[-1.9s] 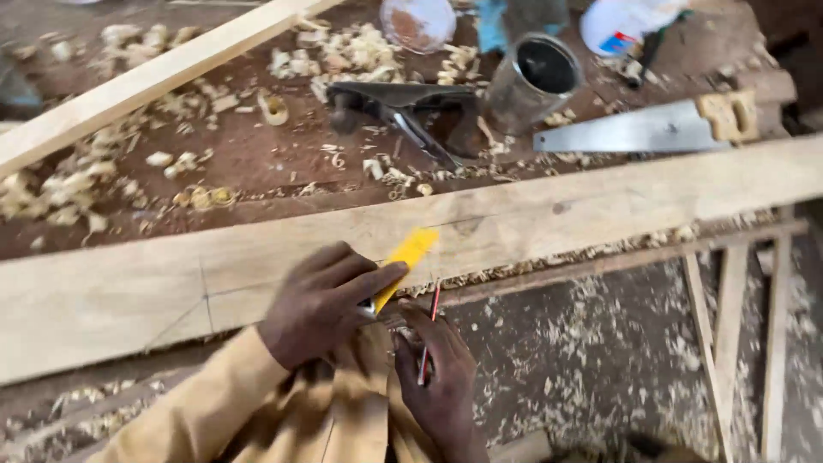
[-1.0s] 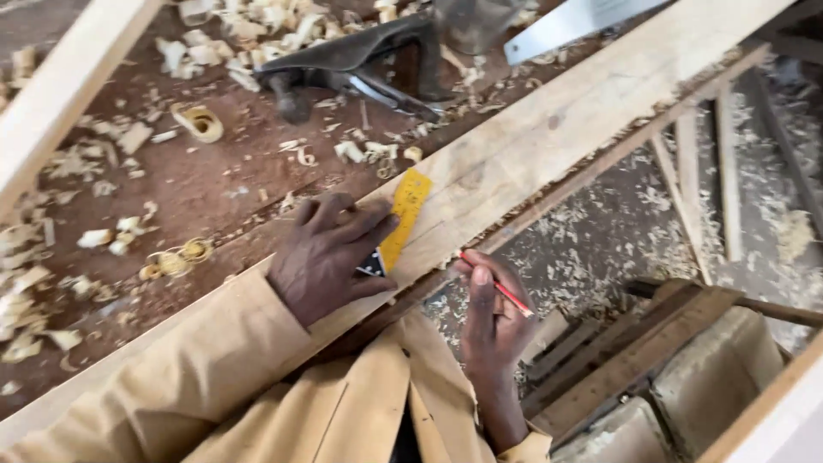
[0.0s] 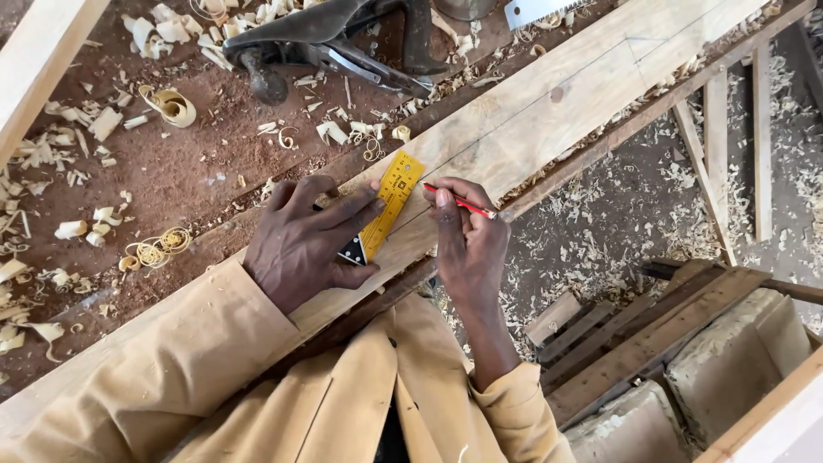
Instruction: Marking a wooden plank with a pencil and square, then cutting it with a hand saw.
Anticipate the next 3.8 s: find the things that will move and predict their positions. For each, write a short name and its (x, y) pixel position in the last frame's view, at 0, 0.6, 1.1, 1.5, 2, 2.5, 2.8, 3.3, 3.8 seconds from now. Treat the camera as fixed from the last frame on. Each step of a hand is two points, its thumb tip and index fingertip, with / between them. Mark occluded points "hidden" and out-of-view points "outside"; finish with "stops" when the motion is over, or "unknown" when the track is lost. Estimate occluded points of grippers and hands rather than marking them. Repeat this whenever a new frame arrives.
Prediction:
red pencil: (460, 202) (457, 193) (456, 193) (455, 190) (462, 196) (451, 195) (434, 232) (434, 239) (439, 213)
right hand: (440, 196)/(434, 185) (441, 189)/(432, 181) (440, 186)/(431, 181) (439, 186)/(428, 181) (444, 187)/(435, 179) (436, 187)/(424, 183) (420, 220)/(409, 212) (416, 236)/(406, 227) (424, 209)/(418, 204)

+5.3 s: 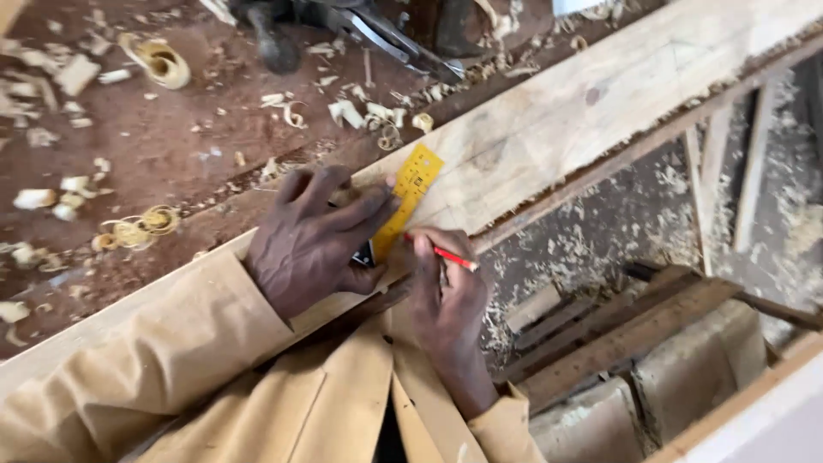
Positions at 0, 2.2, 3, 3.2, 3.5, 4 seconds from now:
yellow and black try square: (403, 206) hidden outside stops
wide pencil-marked wooden plank: (440, 193) (440, 193) (440, 193) (440, 193) (640, 60) (674, 74)
left hand: (392, 250)/(394, 196) (658, 98)/(631, 51) unknown

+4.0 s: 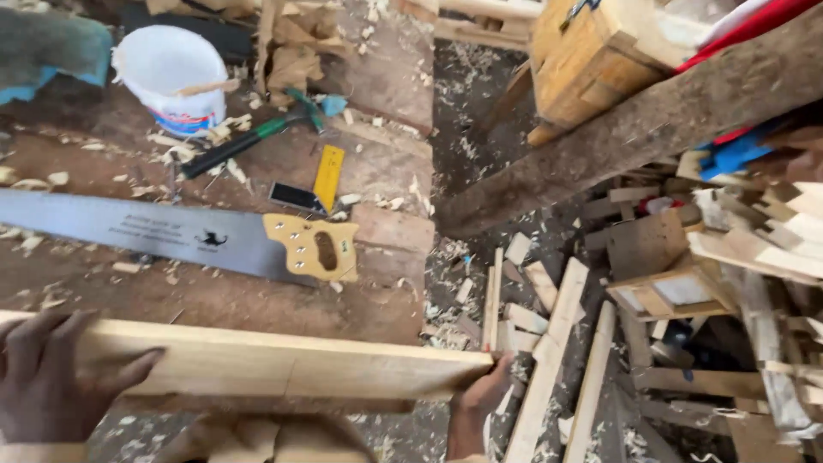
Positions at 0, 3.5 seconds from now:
wide pencil-marked wooden plank: (219, 360) (160, 290)
hand saw with wooden handle: (174, 235) outside
left hand: (159, 347)/(95, 316) (161, 389)/(152, 347)
right hand: (510, 359)/(490, 354) outside

